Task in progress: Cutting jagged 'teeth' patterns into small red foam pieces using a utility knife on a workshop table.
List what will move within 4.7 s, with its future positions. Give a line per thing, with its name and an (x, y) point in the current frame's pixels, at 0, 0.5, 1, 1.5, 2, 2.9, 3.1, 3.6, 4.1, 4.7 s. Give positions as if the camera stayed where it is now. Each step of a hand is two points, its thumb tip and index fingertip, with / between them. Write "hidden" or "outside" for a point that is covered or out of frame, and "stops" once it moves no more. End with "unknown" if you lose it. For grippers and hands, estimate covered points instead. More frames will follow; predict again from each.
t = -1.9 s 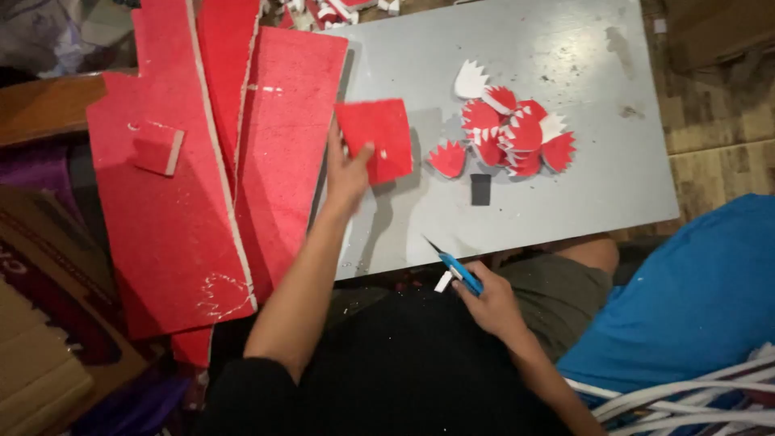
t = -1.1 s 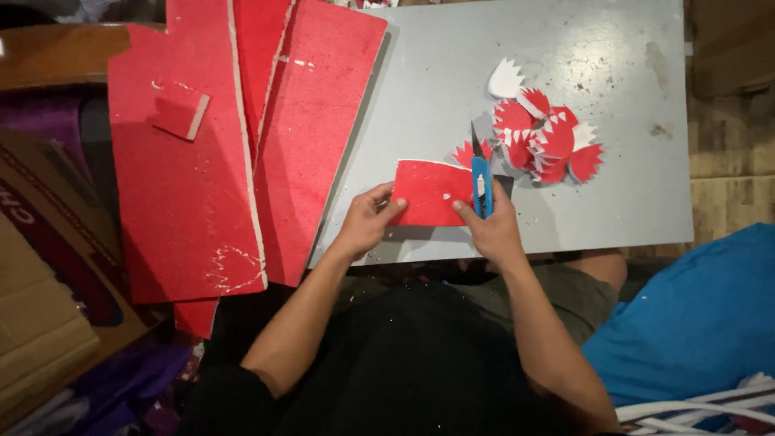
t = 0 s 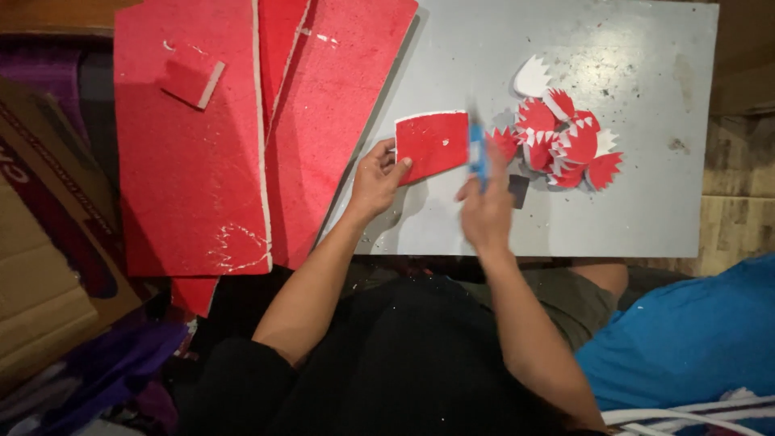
blue utility knife: (477, 150) (421, 172) (442, 164) (458, 168) (484, 159) (472, 180) (471, 183) (471, 187) (466, 188) (454, 192)
small red foam piece with white edges: (432, 145) (435, 144) (425, 134) (427, 134) (439, 134) (428, 158) (429, 159) (433, 163) (434, 167) (428, 167)
left hand: (410, 160)/(404, 139) (412, 161)/(405, 137) (417, 137)/(409, 115) (418, 134)/(426, 116) (434, 138)/(418, 88) (440, 153)/(427, 145) (437, 161)/(427, 151) (443, 166)/(433, 157) (443, 169)/(435, 159) (436, 173)/(430, 160)
right hand: (477, 177)/(488, 141) (429, 202)/(426, 157) (449, 193)/(451, 146) (463, 190)/(462, 148) (487, 170)/(492, 135) (478, 191)/(478, 162) (478, 194)/(477, 163) (476, 198)/(477, 166) (470, 201)/(471, 167) (460, 206)/(459, 172)

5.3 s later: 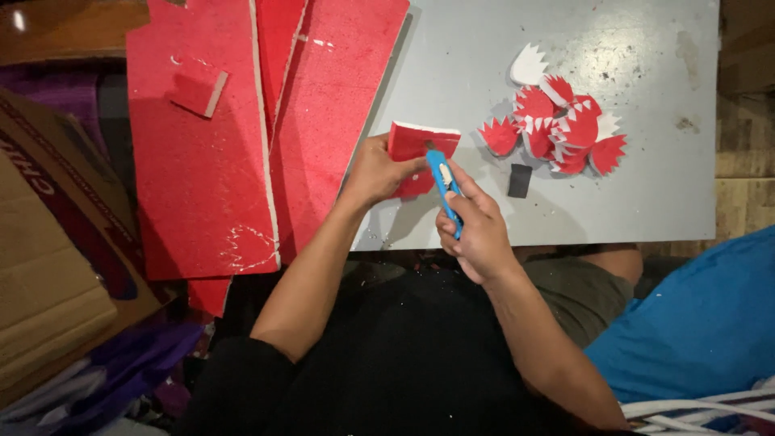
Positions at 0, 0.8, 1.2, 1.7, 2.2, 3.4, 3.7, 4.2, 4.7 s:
blue utility knife: (444, 183) (447, 179) (439, 167) (442, 171) (437, 167) (512, 161) (488, 164) (477, 159) (457, 174)
small red foam piece with white edges: (421, 155) (427, 156) (419, 145) (419, 146) (420, 146) (410, 167) (436, 178) (442, 199) (428, 169)
left hand: (432, 166)/(420, 152) (427, 166)/(425, 160) (422, 156)/(415, 154) (418, 156)/(413, 151) (422, 162)/(414, 162) (413, 157)/(403, 155) (436, 179)/(424, 166) (428, 185)/(428, 161) (414, 162)/(408, 145)
right hand: (449, 197)/(447, 161) (453, 194)/(451, 157) (442, 181)/(442, 147) (448, 187)/(447, 151) (441, 178)/(441, 142) (491, 183)/(502, 167) (460, 185)/(481, 170) (469, 174)/(484, 157) (465, 198)/(462, 164)

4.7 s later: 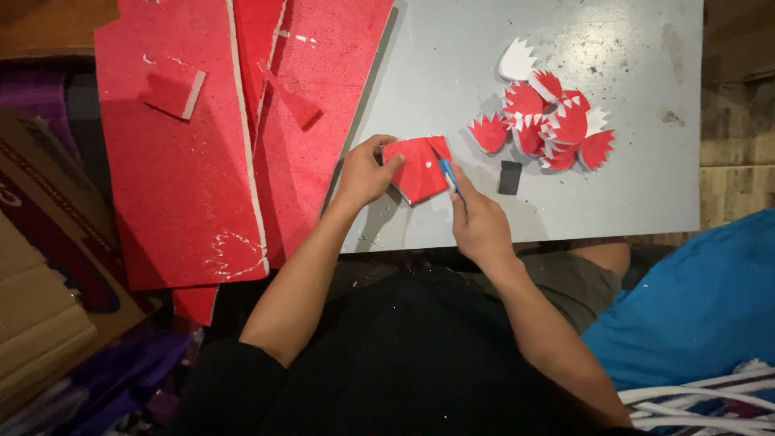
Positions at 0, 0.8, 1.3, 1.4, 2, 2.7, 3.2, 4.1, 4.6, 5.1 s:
blue utility knife: (448, 174) (436, 171) (431, 161) (430, 161) (455, 187) (448, 180) (435, 177) (453, 251) (457, 158) (500, 239)
small red foam piece with white edges: (418, 168) (416, 172) (416, 170) (417, 171) (421, 178) (422, 164) (422, 162) (427, 163) (417, 179) (396, 171)
L-shaped red foam scrap: hidden hidden hidden hidden hidden hidden hidden hidden (437, 196) (466, 250)
left hand: (403, 161)/(397, 144) (399, 153)/(399, 136) (406, 162)/(402, 139) (407, 162)/(401, 140) (409, 172)/(390, 156) (413, 173)/(386, 173) (416, 171)/(396, 150) (414, 172)/(407, 151) (418, 188)/(409, 165) (401, 166)/(381, 138)
right hand: (457, 199)/(453, 164) (450, 197)/(438, 166) (449, 190)/(434, 162) (448, 191)/(433, 164) (474, 215)/(461, 188) (462, 213)/(453, 177) (447, 209)/(439, 174) (464, 271)/(459, 243) (440, 183)/(455, 175) (489, 260)/(499, 253)

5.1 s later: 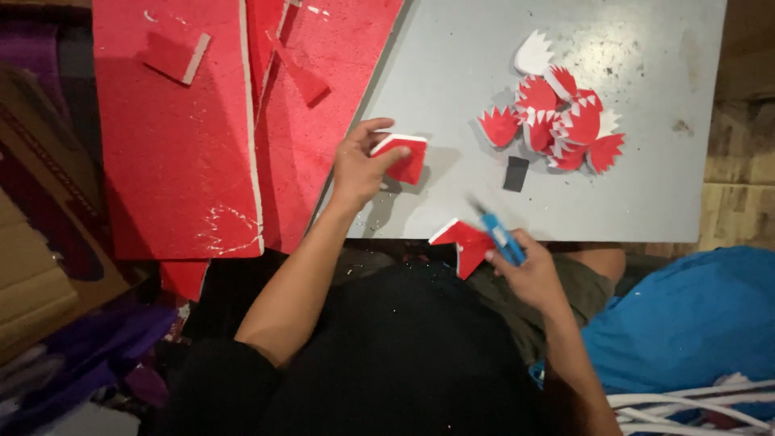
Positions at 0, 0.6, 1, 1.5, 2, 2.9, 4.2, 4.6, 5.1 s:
blue utility knife: (501, 236) (481, 240) (493, 247) (501, 212) (493, 150) (440, 161) (441, 161) (440, 147) (448, 158)
small red foam piece with white edges: (402, 157) (407, 155) (422, 149) (425, 137) (448, 153) (438, 138) stops
left hand: (408, 153)/(389, 122) (403, 138)/(391, 123) (431, 157)/(406, 113) (429, 159)/(415, 121) (439, 161)/(432, 148) (426, 146)/(421, 137) stops
right hand: (489, 256)/(500, 249) (468, 256)/(485, 260) (476, 255)/(491, 256) (462, 225)/(481, 224) (459, 159)/(471, 174) (445, 193)/(440, 149) (452, 199)/(448, 159) (453, 182)/(446, 152) (460, 193)/(454, 158)

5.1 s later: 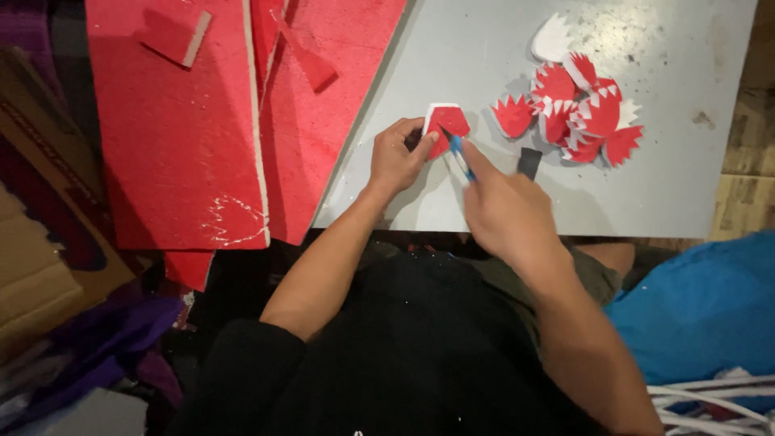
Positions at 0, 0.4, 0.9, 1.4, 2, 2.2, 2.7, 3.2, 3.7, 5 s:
blue utility knife: (459, 151) (461, 147) (454, 151) (461, 160) (457, 158) (453, 152) (449, 153) (444, 156) (441, 154) (491, 207)
right hand: (472, 189)/(465, 151) (465, 179)/(468, 135) (463, 178)/(461, 134) (466, 177)/(468, 140) (462, 174)/(464, 139) (459, 168)/(458, 131) (456, 169)/(454, 131) (451, 177)/(449, 136) (449, 172)/(447, 133) (486, 223)/(484, 215)

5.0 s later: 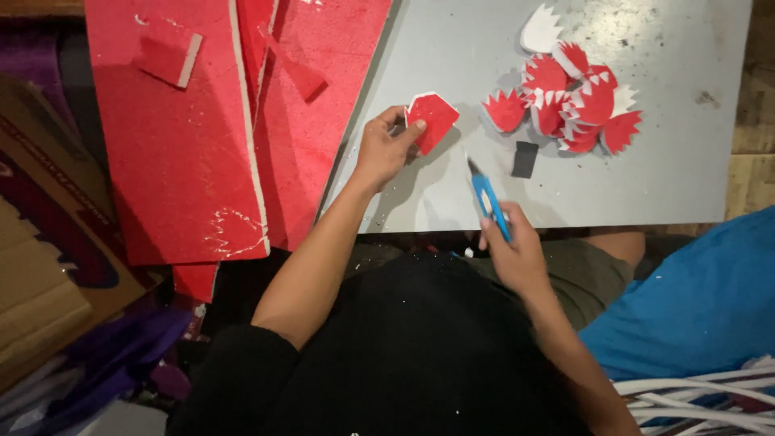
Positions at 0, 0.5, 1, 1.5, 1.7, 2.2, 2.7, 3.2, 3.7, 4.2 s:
blue utility knife: (489, 202) (441, 145) (437, 146) (440, 143) (439, 138) (440, 136) (444, 135) (478, 151) (461, 145) (463, 152)
left hand: (425, 122)/(421, 118) (422, 118)/(422, 117) (425, 121)/(424, 116) (427, 125)/(426, 119) (429, 126)/(427, 117) (431, 134)/(424, 124) (431, 136)/(428, 125) (423, 133)/(419, 123) (430, 133)/(426, 118) (428, 128)/(421, 112)
right hand: (485, 219)/(483, 211) (443, 169)/(446, 131) (443, 171)/(443, 135) (450, 179)/(444, 137) (449, 173)/(444, 133) (448, 168)/(444, 130) (451, 161)/(448, 129) (488, 178)/(486, 132) (468, 170)/(467, 130) (467, 165)/(467, 131)

